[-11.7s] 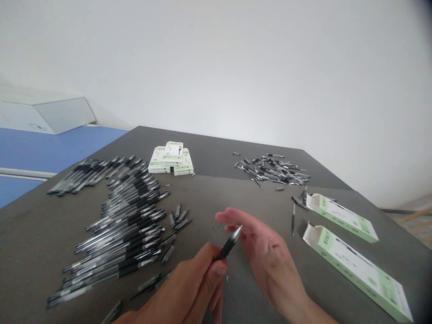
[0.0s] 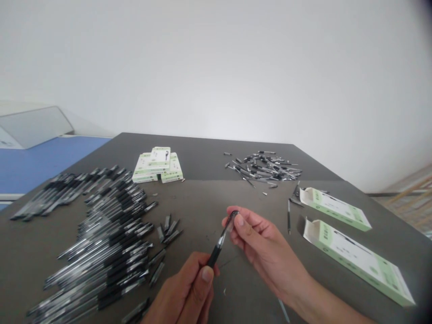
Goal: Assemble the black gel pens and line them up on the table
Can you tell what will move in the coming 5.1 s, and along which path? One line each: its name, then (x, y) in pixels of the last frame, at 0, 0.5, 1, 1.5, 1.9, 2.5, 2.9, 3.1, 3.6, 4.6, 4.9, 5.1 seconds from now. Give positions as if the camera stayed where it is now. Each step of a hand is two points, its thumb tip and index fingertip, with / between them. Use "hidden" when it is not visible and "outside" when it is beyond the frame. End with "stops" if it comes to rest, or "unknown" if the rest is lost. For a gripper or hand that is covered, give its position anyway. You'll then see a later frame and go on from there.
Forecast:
black gel pen: hidden hidden (212, 266) (212, 269) (211, 265) (208, 263) (180, 252) (119, 282) outside outside outside outside
clear and black pen cap: (229, 221) (232, 226) (228, 236) (226, 240) (225, 241) (223, 234) (211, 219) (173, 249) (96, 323) (129, 301) stops
right hand: (236, 215)/(225, 212) (238, 222)/(228, 214) (230, 235)/(224, 224) (233, 239)/(221, 227) (232, 241)/(218, 229) (216, 267)/(210, 226) (228, 272)/(221, 225) (232, 256)/(224, 224) (220, 265)/(210, 247) (223, 260)/(211, 249) stops

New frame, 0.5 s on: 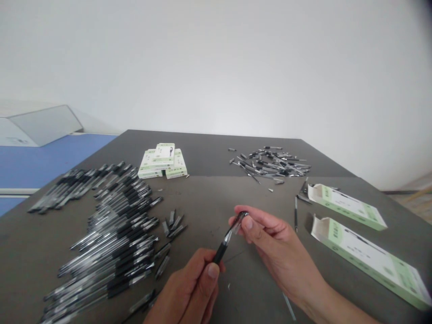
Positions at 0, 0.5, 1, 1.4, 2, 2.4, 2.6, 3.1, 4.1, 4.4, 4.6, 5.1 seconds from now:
black gel pen: hidden (217, 262) (216, 264) (215, 260) (212, 258) (184, 247) (124, 274) outside (98, 317) (100, 314) stops
clear and black pen cap: (237, 222) (232, 232) (231, 235) (229, 237) (227, 230) (214, 214) (176, 244) (106, 311) (136, 292) stops
right hand: (243, 218)/(232, 210) (235, 231)/(228, 220) (238, 235)/(225, 223) (236, 237)/(222, 225) (220, 262)/(213, 221) (232, 268)/(225, 221) (237, 252)/(228, 219) (224, 261)/(214, 242) (227, 256)/(215, 244) stops

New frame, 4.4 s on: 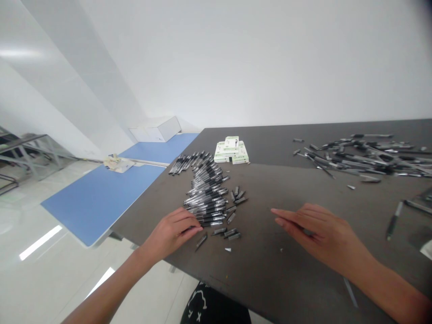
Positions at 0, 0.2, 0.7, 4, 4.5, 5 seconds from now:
clear pen barrel with black grip: hidden hidden hidden (325, 159) (301, 165) (233, 316)
left hand: (200, 230)/(201, 230) (201, 230)/(202, 230) (193, 229)/(192, 227) unknown
right hand: (282, 223)/(271, 212) (282, 223)/(271, 212) (281, 224)/(272, 213) (320, 160)/(322, 157) (304, 170)/(303, 173) outside

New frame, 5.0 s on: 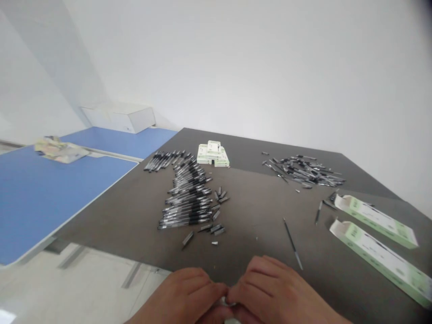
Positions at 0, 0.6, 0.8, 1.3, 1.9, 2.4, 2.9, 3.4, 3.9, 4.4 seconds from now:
clear pen barrel with black grip: (225, 299) (165, 255) (159, 247) (173, 247) (171, 230) (200, 233) (219, 254) (236, 275) (235, 283) (235, 291)
black ink refill: (292, 243) (292, 243) (292, 243) (292, 243) (292, 243) (297, 243) (305, 234) (406, 302) (376, 292) (282, 277)
left hand: (232, 304)/(225, 317) (161, 268)/(170, 276) (156, 256)/(164, 265) (167, 253)/(175, 261) (172, 231)/(176, 236) (204, 228)/(205, 225) (218, 244)/(226, 235) (240, 279)/(247, 271) unknown
right hand: (227, 307)/(231, 306) (229, 234)/(226, 232) (224, 234)/(223, 230) (224, 237)/(224, 236) (285, 232)/(285, 227) (295, 236)/(295, 245) (303, 234)/(305, 234) (386, 305)/(388, 299) (363, 295)/(371, 295) (277, 283)/(282, 283)

